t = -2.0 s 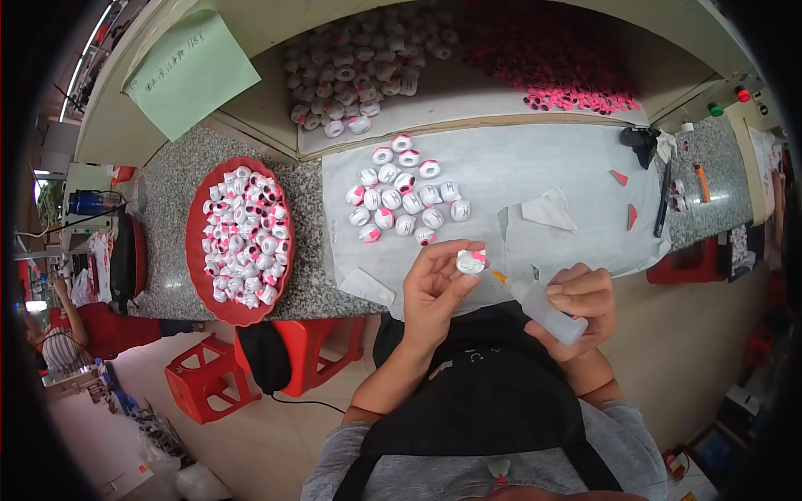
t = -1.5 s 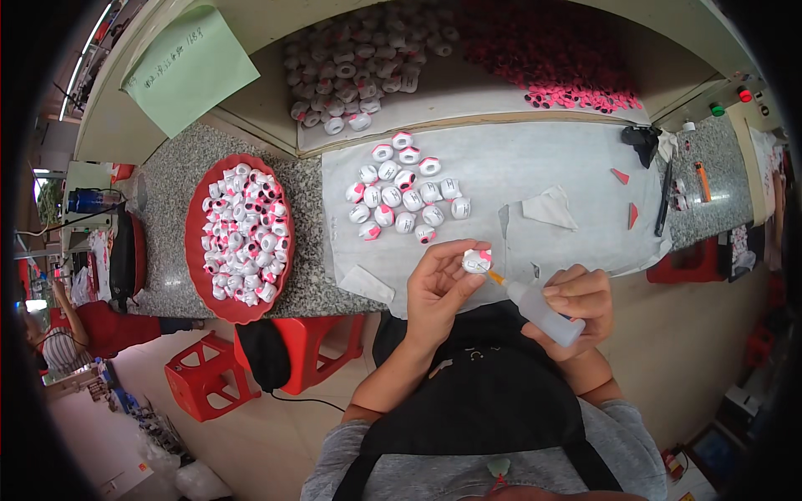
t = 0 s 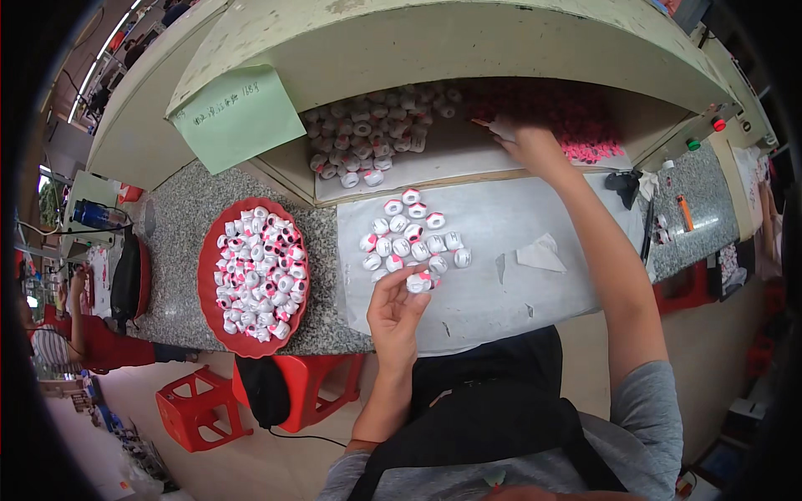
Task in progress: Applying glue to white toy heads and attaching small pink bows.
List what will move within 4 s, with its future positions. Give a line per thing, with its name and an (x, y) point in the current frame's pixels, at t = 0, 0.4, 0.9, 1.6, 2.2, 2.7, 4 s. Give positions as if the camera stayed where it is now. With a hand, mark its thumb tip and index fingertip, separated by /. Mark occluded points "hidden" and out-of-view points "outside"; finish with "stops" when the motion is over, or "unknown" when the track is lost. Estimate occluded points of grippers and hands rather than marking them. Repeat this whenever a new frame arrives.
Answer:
clear glue bottle with orange nozzle: (503, 128) (531, 280) (526, 295) (517, 304) (520, 304) (523, 303) (564, 284)
white toy head: (419, 282) (458, 286) (479, 299) (479, 310) (482, 306) (484, 308) (480, 243)
small pink bow: hidden (486, 293) (484, 303) (484, 313) (486, 308) (489, 310) hidden
left hand: (427, 296)/(410, 270) (464, 301)/(452, 275) (476, 312)/(474, 291) (471, 323)/(472, 301) (476, 320)/(475, 294) (478, 318)/(478, 295) (459, 295)/(449, 273)
right hand: (500, 136)/(498, 119) (498, 293)/(500, 286) (494, 307)/(499, 301) (485, 325)/(481, 297) (489, 317)/(486, 295) (493, 317)/(489, 298) (563, 295)/(579, 270)

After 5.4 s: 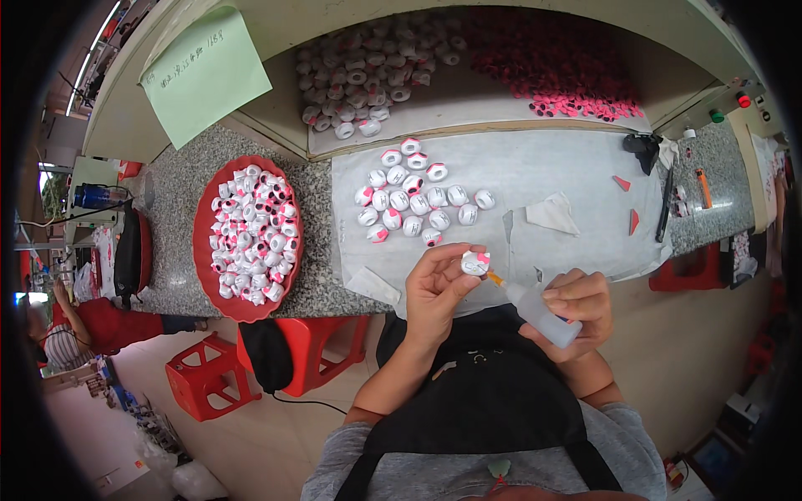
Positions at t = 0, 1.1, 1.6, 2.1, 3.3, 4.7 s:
clear glue bottle with orange nozzle: (541, 313) (558, 227) (520, 97) (527, 221) (538, 260) (527, 270)
white toy head: (475, 263) (432, 243) (427, 243) (484, 240) (486, 263) (487, 273)
small pink bow: hidden hidden hidden (484, 212) (491, 268) (492, 276)
left hand: (476, 281)/(466, 248) (437, 260)/(420, 230) (432, 259)/(414, 231) (488, 258)/(474, 225) (481, 277)/(480, 254) (480, 288)/(481, 261)
right hand: (516, 331)/(556, 306) (550, 238)/(576, 213) (527, 108)/(522, 92) (501, 224)/(501, 211) (503, 270)/(507, 265) (494, 284)/(490, 263)

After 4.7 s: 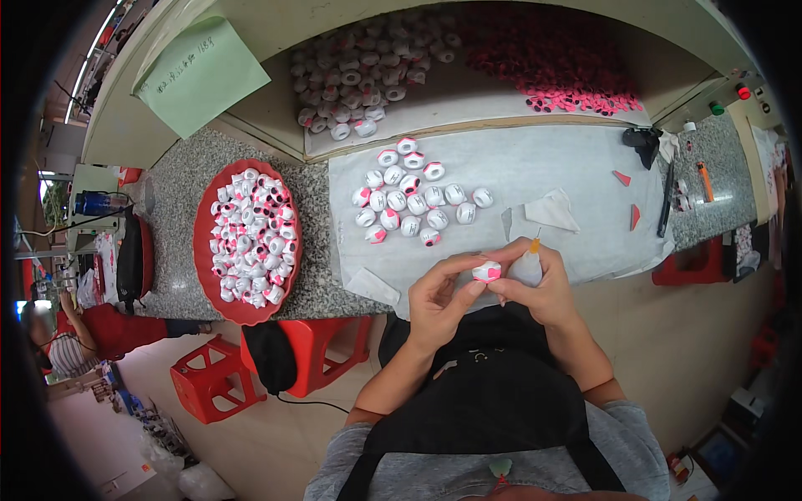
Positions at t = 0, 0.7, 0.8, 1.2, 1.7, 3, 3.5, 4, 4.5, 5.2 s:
clear glue bottle with orange nozzle: (526, 268) (561, 244) (563, 243) (556, 244) (572, 269) (544, 316) (542, 318) (548, 308) (527, 94) (541, 244)
white toy head: (486, 272) (467, 179) (475, 184) stops
white toy head: hidden hidden hidden (387, 151) (465, 253) (473, 262) (475, 265) (476, 259) (423, 245) (459, 249)
left hand: (480, 287)/(480, 260) (470, 184)/(473, 157) (417, 145)/(418, 122) (381, 163)/(381, 143) (463, 270)/(454, 249) (470, 275)/(460, 244) (479, 284)/(468, 250) (479, 279)/(470, 247) (425, 260)/(407, 232) (458, 266)/(445, 236)
right hand: (494, 283)/(489, 262) (535, 253)/(530, 222) (537, 252)/(534, 223) (552, 265)/(556, 214) (559, 284)/(581, 253) (515, 333)/(555, 308) (513, 337)/(554, 310) (519, 326)/(557, 294) (516, 105)/(516, 89) (505, 259)/(512, 251)

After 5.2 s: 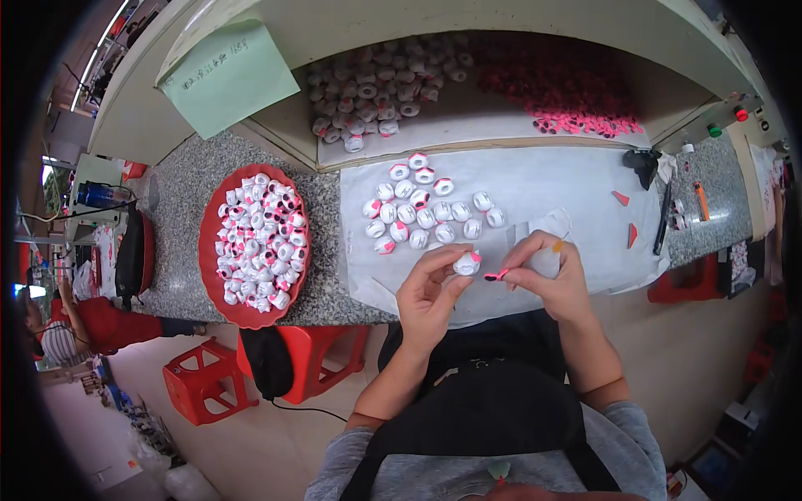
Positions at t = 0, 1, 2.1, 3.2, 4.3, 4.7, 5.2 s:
clear glue bottle with orange nozzle: (545, 261) (522, 284) (528, 289) (559, 249) (545, 326) stops
white toy head: (466, 263) (484, 288) (488, 292) (498, 186) stops
white toy head: hidden hidden hidden (439, 191) (477, 274) stops
small pink bow: (495, 276) (490, 292) (494, 296) hidden hidden hidden hidden
left hand: (465, 280)/(453, 251) (476, 300)/(475, 279) (483, 307)/(483, 281) (439, 204)/(442, 182) (475, 291)/(465, 254) (477, 290)/(468, 254) (481, 295)/(472, 259)
right hand: (510, 274)/(517, 266) (487, 306)/(487, 273) (496, 306)/(490, 284) (557, 265)/(560, 239) (517, 343)/(554, 315) stops

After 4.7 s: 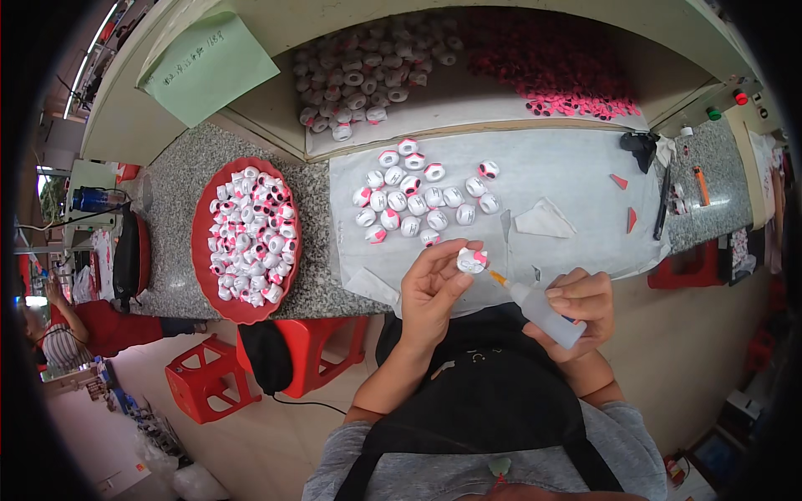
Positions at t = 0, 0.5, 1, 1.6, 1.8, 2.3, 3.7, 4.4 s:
clear glue bottle with orange nozzle: (546, 313) (540, 314) (541, 307) (517, 79) (510, 79) (546, 245) (523, 267) (526, 260)
white toy head: (471, 261) (474, 263) (471, 257) (415, 246) (412, 244) (460, 241) (481, 272) (481, 266)
left hand: (470, 277)/(459, 239) (474, 282)/(464, 245) (472, 274)/(466, 244) (418, 264)/(399, 232) (417, 261)/(397, 230) (461, 261)/(449, 229) (474, 286)/(471, 266) (477, 282)/(474, 252)
right hand: (514, 330)/(555, 305) (514, 331)/(549, 305) (515, 325)/(547, 299) (521, 87)/(514, 69) (511, 84)/(508, 71) (510, 260)/(514, 255) (488, 289)/(485, 261) (494, 276)/(487, 251)

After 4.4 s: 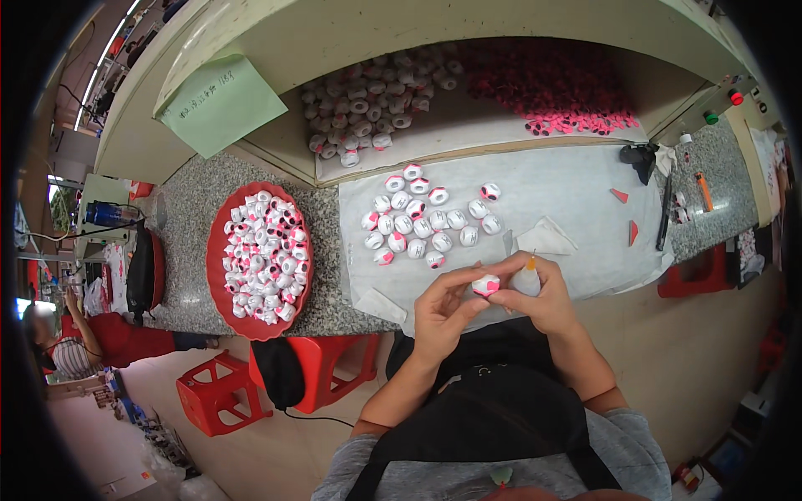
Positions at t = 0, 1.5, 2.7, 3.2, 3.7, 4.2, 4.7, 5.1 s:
clear glue bottle with orange nozzle: (526, 279) (598, 259) (556, 265) (568, 301) (541, 326) stops
white toy head: (485, 286) hidden (464, 171) stops
white toy head: hidden hidden (454, 224) (469, 275) (474, 277) (474, 278) (480, 279) (482, 282)
white tissue: (545, 238) (566, 226) stops
left hand: (480, 301)/(476, 272) (463, 192)/(470, 179) (435, 228)/(449, 210) (470, 291)/(457, 256) (475, 293)/(463, 261) (476, 295)/(464, 262) (482, 295)/(472, 262) (484, 299)/(477, 266)
right hand: (496, 295)/(489, 271) (580, 250)/(584, 239) (554, 280)/(552, 249) (556, 311)/(585, 283) (515, 344)/(554, 317) stops

